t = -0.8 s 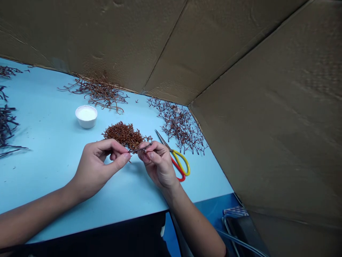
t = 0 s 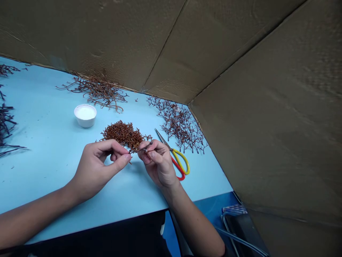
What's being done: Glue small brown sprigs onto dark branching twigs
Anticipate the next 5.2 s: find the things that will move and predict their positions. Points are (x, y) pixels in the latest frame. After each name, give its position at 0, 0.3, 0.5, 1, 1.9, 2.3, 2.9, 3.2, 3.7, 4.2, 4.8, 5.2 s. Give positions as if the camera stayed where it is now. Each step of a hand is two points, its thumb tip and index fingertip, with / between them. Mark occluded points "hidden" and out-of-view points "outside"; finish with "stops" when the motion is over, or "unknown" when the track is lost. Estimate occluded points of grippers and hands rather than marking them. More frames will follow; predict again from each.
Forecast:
dark branching twig: (136, 151) (137, 151) (136, 151) (136, 151) (137, 152) (137, 152) (137, 152) (134, 151) (134, 153) (131, 153) stops
left hand: (129, 155)/(126, 159) (129, 154)/(126, 159) (129, 154)/(126, 159) (129, 155)/(126, 160) (131, 156)/(128, 161) (131, 157)/(129, 162) (132, 157)/(129, 163) (132, 156)/(129, 151) (133, 159)/(136, 153) (131, 155)/(130, 155) stops
right hand: (148, 151)/(149, 153) (147, 151)/(150, 152) (147, 150)/(149, 151) (146, 151)/(149, 152) (148, 153)/(149, 153) (147, 152)/(150, 152) (147, 151)/(150, 152) (146, 151)/(150, 152) (143, 153)/(146, 154) (136, 156)/(139, 155) (134, 157)/(137, 157) (133, 157)/(136, 157)

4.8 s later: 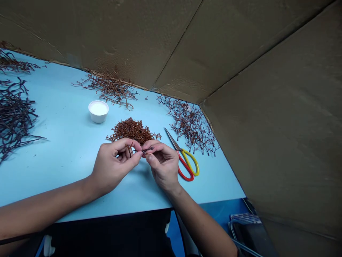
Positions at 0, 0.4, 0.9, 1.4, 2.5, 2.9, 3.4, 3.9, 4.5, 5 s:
dark branching twig: (141, 151) (141, 151) (141, 151) (140, 151) (143, 152) (142, 152) (187, 149) (230, 169) (228, 164) (228, 164)
left hand: (140, 152)/(140, 153) (139, 152)/(140, 153) (139, 153)/(141, 153) (139, 154)/(140, 153) (140, 153)/(140, 155) (139, 153)/(140, 155) (143, 158)/(137, 126) (138, 148)/(135, 135) (126, 129)/(124, 126) (46, 50)/(61, 71)
right hand: (145, 153)/(148, 154) (144, 153)/(147, 154) (144, 155)/(148, 154) (144, 155)/(147, 155) (145, 154)/(145, 154) (144, 154)/(142, 156) (197, 149)/(195, 150) (237, 165)/(232, 167) (209, 136)/(208, 140) (176, 125)/(167, 141)

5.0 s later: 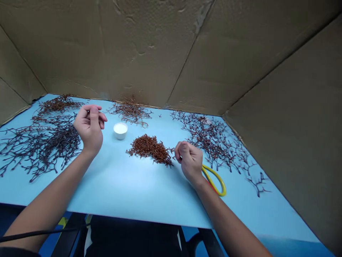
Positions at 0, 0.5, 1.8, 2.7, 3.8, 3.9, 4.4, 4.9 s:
dark branching twig: hidden hidden hidden (61, 100) (120, 124) (120, 124) (122, 125) (122, 121)
left hand: (97, 106)/(101, 112) (117, 115)/(116, 115) (75, 105)/(76, 105) (58, 91)/(54, 88) (116, 117)/(116, 112) unknown
right hand: (182, 141)/(178, 156) (180, 140)/(178, 145) (166, 157)/(165, 154) (164, 153)/(163, 150) (130, 128)/(128, 129) (129, 129)/(127, 130) (130, 129)/(128, 130) (131, 126)/(129, 127)

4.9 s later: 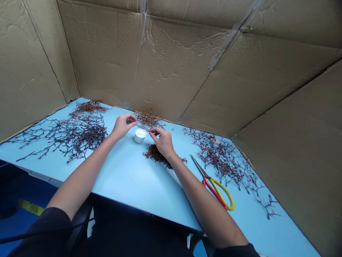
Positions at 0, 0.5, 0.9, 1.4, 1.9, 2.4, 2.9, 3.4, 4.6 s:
dark branching twig: (143, 127) (142, 128) (145, 131) (147, 131) (145, 130) (150, 130) (149, 130) stops
left hand: (139, 122)/(137, 121) (138, 121)/(138, 119) (141, 125)/(139, 125) (140, 128)/(141, 126) (138, 127)/(139, 124) (143, 128)/(143, 124) (142, 127)/(144, 125) (138, 128)/(142, 128) (138, 130)/(142, 129)
right hand: (150, 133)/(148, 133) (150, 134)/(149, 133) (154, 135)/(151, 134) (156, 134)/(153, 133) (153, 135)/(150, 134) (161, 132)/(157, 132) (159, 132)/(156, 132) (152, 132)/(148, 133) (154, 133)/(150, 134)

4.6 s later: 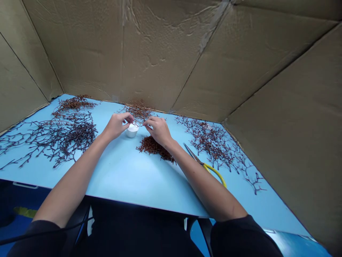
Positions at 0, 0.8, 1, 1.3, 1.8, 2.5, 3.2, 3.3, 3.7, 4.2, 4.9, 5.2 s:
dark branching twig: (138, 124) (138, 121) (142, 117) (157, 116) (165, 135) (162, 139) (162, 139) (162, 140) (164, 152) stops
small brown sprig: hidden hidden hidden hidden hidden hidden (172, 146) (171, 146) (170, 152) (167, 153) stops
left hand: (129, 124)/(133, 123) (130, 121)/(133, 120) (133, 117)/(132, 113) (139, 115)/(139, 119) (159, 143)/(157, 145) (161, 148)/(158, 150) (160, 147)/(158, 149) (160, 148)/(158, 150) (163, 153)/(161, 156) stops
right hand: (146, 125)/(143, 126) (146, 122)/(143, 124) (151, 116)/(148, 117) (165, 112)/(163, 116) (172, 127)/(168, 130) (176, 161)/(174, 159) (174, 146)/(172, 147) (172, 147)/(170, 148) (170, 148)/(170, 148) (167, 150)/(167, 151) stops

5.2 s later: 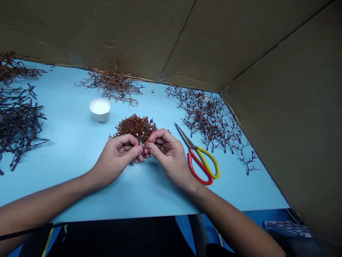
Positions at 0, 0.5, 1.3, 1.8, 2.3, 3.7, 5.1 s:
dark branching twig: (143, 141) (142, 140) (141, 141) (141, 140) (140, 131) (150, 152) (147, 151)
left hand: (145, 145)/(140, 152) (144, 146)/(139, 151) (141, 146)/(137, 150) (139, 146)/(137, 149) (139, 143)/(137, 144) (146, 158)/(144, 164) (145, 154)/(139, 160)
right hand: (145, 142)/(150, 142) (146, 142)/(148, 142) (149, 150)/(143, 142) (160, 136)/(155, 138) (159, 148)/(155, 148) (154, 139)/(155, 141) (152, 145)/(154, 147)

